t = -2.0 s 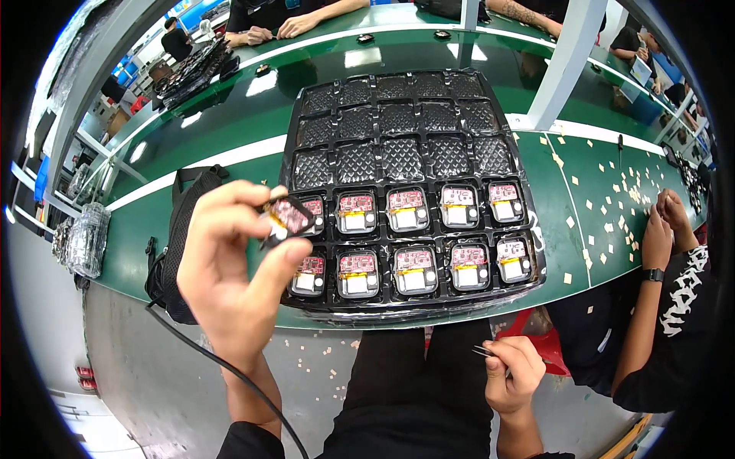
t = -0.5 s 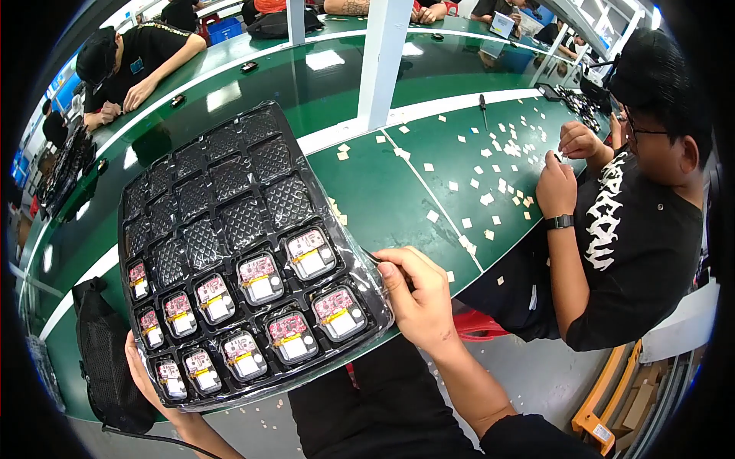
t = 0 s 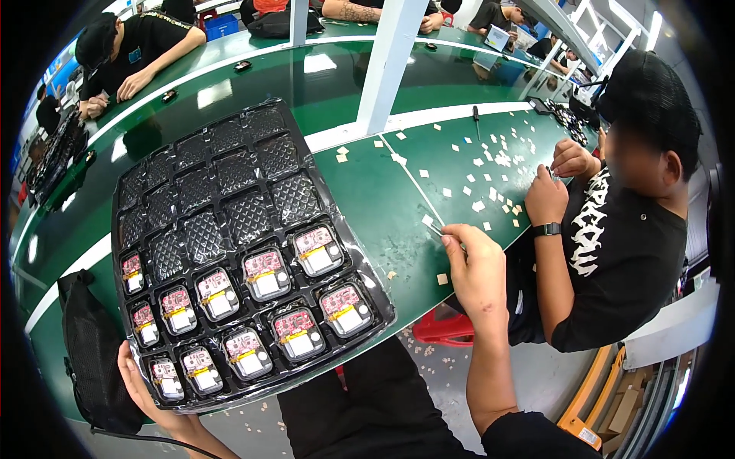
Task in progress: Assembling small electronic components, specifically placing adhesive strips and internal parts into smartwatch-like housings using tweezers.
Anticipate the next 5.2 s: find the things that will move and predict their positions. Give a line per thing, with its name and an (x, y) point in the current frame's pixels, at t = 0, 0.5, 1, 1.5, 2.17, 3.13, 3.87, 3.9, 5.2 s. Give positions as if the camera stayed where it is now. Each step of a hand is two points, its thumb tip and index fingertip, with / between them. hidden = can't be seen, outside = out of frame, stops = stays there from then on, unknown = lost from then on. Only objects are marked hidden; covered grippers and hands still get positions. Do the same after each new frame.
metal tweezers: (441, 234) (445, 232) (442, 231) (427, 252) (411, 246) (410, 252) (419, 252) (419, 247) (360, 400)
black smartwatch housing with red circuit board: hidden hidden hidden hidden hidden hidden (412, 217) (412, 217) (342, 411)
small white paper square: (427, 220) (427, 220) (427, 220) (407, 249) (396, 239) hidden hidden hidden hidden
left hand: (126, 361)/(127, 337) (129, 358)/(129, 337) (136, 359)/(129, 337) (138, 358)/(129, 336) (137, 358)/(130, 338) (135, 359)/(130, 340) (239, 430)/(205, 435) (242, 433)/(209, 438) (338, 438)/(320, 390)
right hand: (449, 236)/(449, 231) (451, 234)/(452, 230) (449, 234)/(451, 234) (432, 257)/(430, 254) (407, 253)/(413, 241) (404, 257)/(409, 251) (417, 259)/(422, 239) (417, 253)/(424, 233) (366, 406)/(366, 392)

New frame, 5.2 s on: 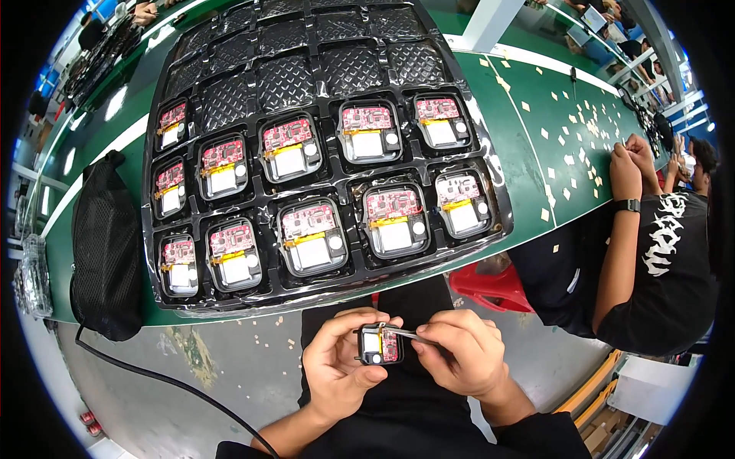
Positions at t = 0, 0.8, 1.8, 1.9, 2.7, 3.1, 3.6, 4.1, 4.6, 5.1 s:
metal tweezers: (409, 335) (402, 329) (390, 336) (417, 349) (505, 162) (498, 160) (484, 160) (480, 170) (475, 168) (472, 167)
black smartwatch housing with red circuit board: (380, 344) (380, 342) (371, 348) (371, 378) (224, 114) (222, 107) stops
left hand: (379, 379)/(367, 313) (388, 375)/(370, 311) (389, 380)/(364, 318) (389, 413)/(363, 346) (242, 125)/(222, 102) (225, 152)/(217, 106) (135, 235)/(149, 222) (169, 242)/(165, 227) (164, 243)/(161, 222) (163, 241)/(161, 221)
right hand: (411, 344)/(421, 326) (413, 334)/(415, 322) (401, 342)/(405, 331) (419, 345)/(425, 336) (508, 169)/(504, 166) (502, 171)/(501, 166) (491, 173)/(494, 166) (481, 182)/(489, 169) (478, 179)/(485, 169) (475, 180)/(482, 171)

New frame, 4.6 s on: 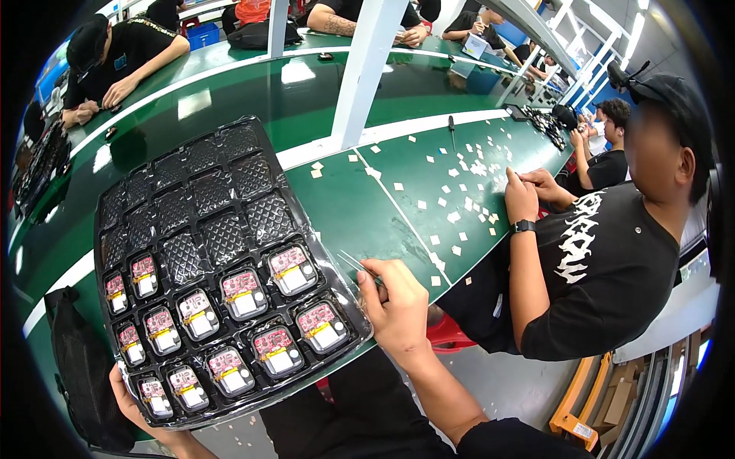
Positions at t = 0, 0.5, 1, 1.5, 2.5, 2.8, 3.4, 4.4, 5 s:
metal tweezers: (358, 266) (356, 266) (356, 268) (357, 266) (358, 267) (358, 266) (354, 269) (430, 372) (345, 404)
black smartwatch housing with red circuit board: hidden hidden hidden hidden hidden hidden hidden (397, 372) (320, 422)
left hand: (133, 372)/(126, 354) (132, 371)/(125, 354) (132, 371)/(126, 354) (137, 373)/(127, 356) (139, 372)/(131, 357) (138, 371)/(129, 356) (115, 384)/(118, 368) (367, 434)/(358, 415) (315, 441)/(312, 398)
right hand: (364, 274)/(368, 264) (361, 277)/(365, 266) (361, 277)/(365, 267) (362, 276)/(366, 265) (363, 276)/(368, 265) (363, 275)/(367, 264) (365, 278)/(366, 267) (387, 413)/(419, 366) (344, 441)/(341, 399)

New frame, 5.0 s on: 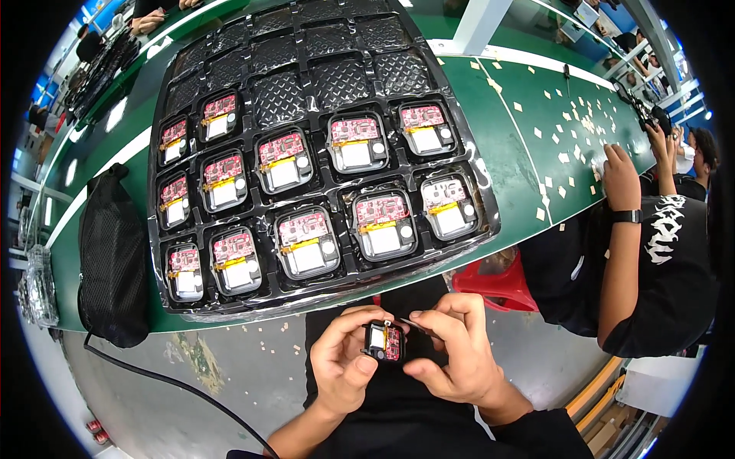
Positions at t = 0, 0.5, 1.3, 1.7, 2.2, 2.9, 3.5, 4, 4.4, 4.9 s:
metal tweezers: (416, 325) (401, 324) (404, 323) (396, 330) (537, 203) (504, 163) (496, 164) (482, 167) stops
black smartwatch housing with red circuit board: (385, 341) (381, 335) (386, 336) (384, 343) (261, 429) (283, 95) (276, 96) stops
left hand: (369, 364)/(377, 309) (371, 360)/(370, 305) (381, 358)/(375, 305) (381, 366)/(370, 312) outside/(202, 367) (293, 127)/(279, 101) (407, 439)/(418, 445) (399, 292)/(402, 295) (389, 287)/(393, 289) (390, 286)/(392, 288)
right hand: (397, 371)/(414, 318) (414, 328)/(417, 318) (414, 326)/(418, 318) (411, 329)/(411, 322) (534, 214)/(537, 195) (502, 169)/(501, 160) (494, 169)/(494, 159) (482, 173)/(483, 165) stops

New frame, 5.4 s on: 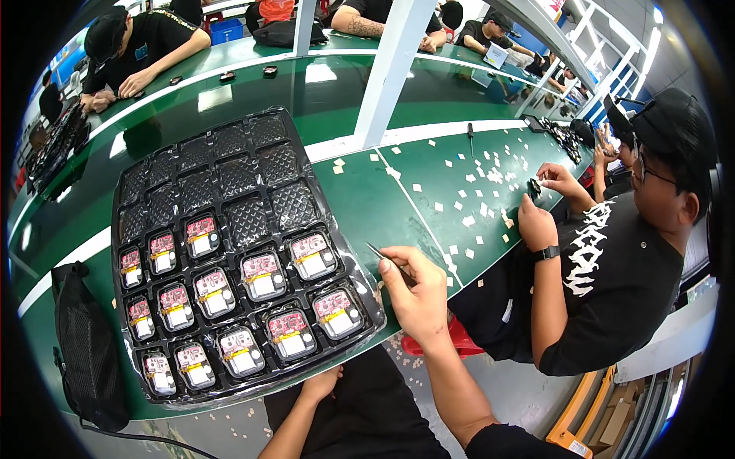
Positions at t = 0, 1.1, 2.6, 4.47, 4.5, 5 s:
metal tweezers: (385, 258) (383, 258) (356, 411) (341, 405) stops
left hand: (337, 360)/(342, 365) (338, 364)/(341, 363) (333, 447)/(315, 392) (326, 441)/(305, 396) stops
right hand: (384, 263)/(385, 253) (380, 263)/(385, 252) (344, 440)/(353, 399) (348, 405)/(350, 397) stops

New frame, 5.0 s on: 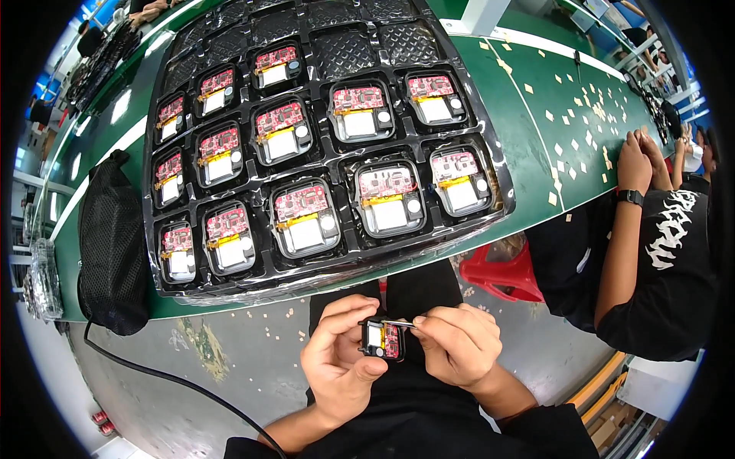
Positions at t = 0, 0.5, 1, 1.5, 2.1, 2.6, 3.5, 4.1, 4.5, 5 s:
metal tweezers: (404, 324) (478, 314) (504, 133) (499, 140) (482, 151) (531, 158) (475, 374) (421, 307) stops
black smartwatch housing with red circuit board: (384, 340) (373, 393) (323, 120) (349, 45) (341, 48) stops
black smartwatch housing with red circuit board: hidden hidden hidden hidden hidden (548, 143) (425, 335) (398, 323) (404, 323) (404, 322)
left hand: (385, 368)/(370, 305) (386, 441)/(361, 359) (368, 197)/(303, 107) (373, 87)/(339, 59) (463, 346)/(490, 279) (462, 392)/(473, 378) (418, 378)/(422, 291) (395, 359)/(383, 285) (404, 359)/(390, 288) (415, 356)/(393, 287)
right hand: (413, 325)/(418, 316) (465, 306)/(486, 298) (503, 142)/(501, 134) (496, 148)/(498, 138) (479, 158)/(485, 146) (526, 166)/(541, 148) (416, 380)/(454, 332) (447, 314)/(438, 295) (439, 317)/(433, 296) (441, 314)/(432, 294)

